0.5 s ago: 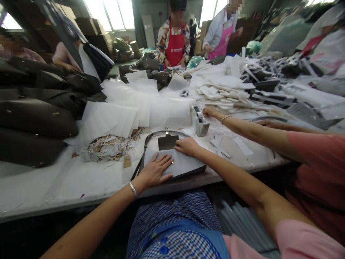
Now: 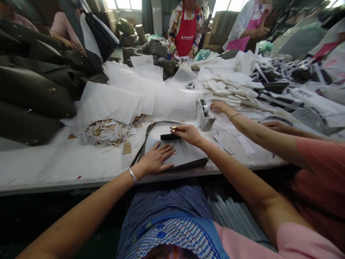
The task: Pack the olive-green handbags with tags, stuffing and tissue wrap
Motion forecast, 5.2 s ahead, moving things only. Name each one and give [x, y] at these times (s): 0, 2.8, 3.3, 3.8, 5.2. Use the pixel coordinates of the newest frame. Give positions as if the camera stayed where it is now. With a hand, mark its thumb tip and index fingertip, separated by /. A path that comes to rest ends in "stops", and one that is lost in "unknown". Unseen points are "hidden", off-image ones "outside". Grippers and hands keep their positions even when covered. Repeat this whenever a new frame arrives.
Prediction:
thin translucent wrap sheet: [181, 153] hidden [157, 145] stops
white rectangular foam pad: hidden hidden [192, 88] [168, 150] [173, 154]

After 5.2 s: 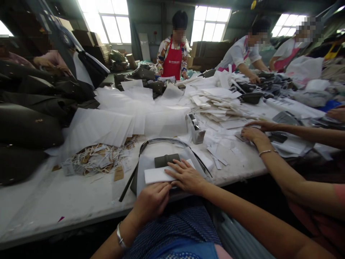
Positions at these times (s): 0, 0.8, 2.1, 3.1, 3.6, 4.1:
thin translucent wrap sheet: [148, 165] [148, 165] [151, 174] [167, 174] [160, 173] [158, 169]
white rectangular foam pad: [168, 173] [170, 174] [164, 170] [165, 172] [165, 171] [174, 168]
white foam tube: hidden hidden hidden hidden [248, 206] [179, 201]
left hand: [167, 192]/[175, 184] [172, 187]/[177, 173] [169, 184]/[172, 169] [173, 186]/[177, 170] [170, 186]/[176, 170] [167, 182]/[175, 167]
right hand: [172, 184]/[166, 171] [203, 188]/[199, 186] [184, 185]/[182, 175] [241, 241]/[245, 239] [251, 222]/[250, 210] [200, 200]/[191, 195]

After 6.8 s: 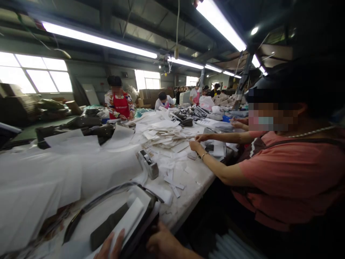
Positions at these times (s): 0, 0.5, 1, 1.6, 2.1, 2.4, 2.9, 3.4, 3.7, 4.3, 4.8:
olive-green handbag: [121, 227] [111, 237] [62, 235] [70, 235] [79, 232] [80, 232] [79, 232] [78, 232] [81, 229] [79, 229] [78, 227]
thin translucent wrap sheet: hidden outside [32, 224] [37, 232] [46, 234] [46, 231] [43, 239] [42, 234] [49, 232] [45, 232] [44, 231]
white rectangular foam pad: hidden [101, 239] [39, 210] [38, 219] [48, 220] [49, 220] [48, 225] [46, 222] [54, 219] [49, 219] [48, 221]
white foam tube: [147, 223] [129, 229] [57, 247] [64, 246] [74, 244] [75, 240] [75, 244] [73, 240] [77, 237] stops
long white tissue strip: [160, 193] [160, 193] [153, 192] [143, 182] [152, 191] [154, 188] [157, 191] [160, 192] [157, 188] [148, 194] [136, 245]
right hand: [148, 245]/[146, 224] [126, 253]/[126, 229] [145, 196]/[142, 190] [139, 180]/[145, 172] [135, 163]/[133, 156] [134, 162]/[130, 160] [142, 180]/[138, 178] [156, 187]/[154, 189] [152, 174]/[152, 176] [136, 177]/[137, 178] [130, 229]/[129, 222]

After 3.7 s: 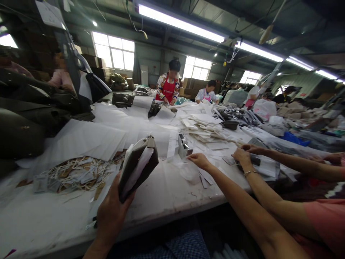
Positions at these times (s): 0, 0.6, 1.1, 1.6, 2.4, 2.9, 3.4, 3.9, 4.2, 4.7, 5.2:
olive-green handbag: [138, 168] [137, 167] [137, 166] [134, 167] [139, 168] [150, 186] [147, 194] [145, 196] [146, 191] stops
thin translucent wrap sheet: [125, 158] [123, 158] [124, 157] [119, 160] [123, 160] [122, 188] [116, 197] [118, 199] [119, 195] stops
white rectangular foam pad: [128, 153] [126, 151] [125, 152] [121, 153] [127, 153] [145, 179] [144, 189] [147, 196] [148, 195] stops
white foam tube: [137, 170] [137, 169] [136, 169] [133, 170] [138, 173] [166, 188] [167, 200] hidden hidden hidden hidden
long white tissue strip: [189, 170] [188, 170] [167, 200] [165, 201] [170, 213] [174, 222] [174, 222] [174, 222] [174, 222] [174, 222] [164, 171]
left hand: [130, 187]/[117, 173] [129, 186]/[115, 172] [130, 187]/[115, 173] [127, 187]/[112, 174] [128, 189]/[116, 172] [140, 197]/[148, 178] [141, 206]/[153, 189] [144, 209]/[157, 195] [144, 208]/[156, 194] [161, 209]/[163, 193] [160, 208]/[164, 193]
right hand: [188, 157]/[187, 158] [182, 152]/[180, 153] [165, 187]/[164, 182] [167, 175]/[165, 171] unknown

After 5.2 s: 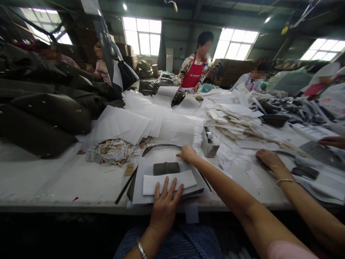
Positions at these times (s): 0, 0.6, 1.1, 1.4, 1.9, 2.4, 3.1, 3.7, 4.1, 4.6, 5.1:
long white tissue strip: [184, 163] [185, 163] [185, 161] [181, 150] [179, 155] [177, 150] [184, 159] [182, 156] [182, 156] [177, 150] [182, 158]
right hand: [177, 156]/[181, 154] [177, 154]/[180, 154] [175, 153]/[177, 154] [181, 145]/[181, 139] [192, 155]/[188, 152] [177, 147]/[169, 142] [181, 152]/[174, 151] [176, 152]/[174, 149] [174, 150]/[176, 148] [176, 139]/[175, 139] [186, 148]/[184, 149]

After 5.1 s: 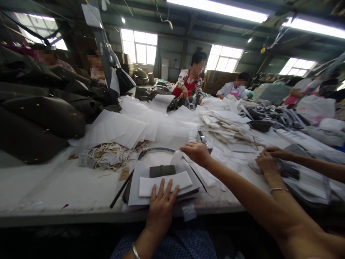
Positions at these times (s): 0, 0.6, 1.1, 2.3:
long white tissue strip: [178, 160] [182, 178] [183, 178] [186, 184]
left hand: [172, 198]/[179, 186] [172, 199]/[179, 186] [172, 200]/[186, 190] [178, 203]/[184, 192]
right hand: [182, 151]/[180, 151] [192, 193]/[186, 190] [193, 201]/[185, 196] [178, 175]/[175, 172]

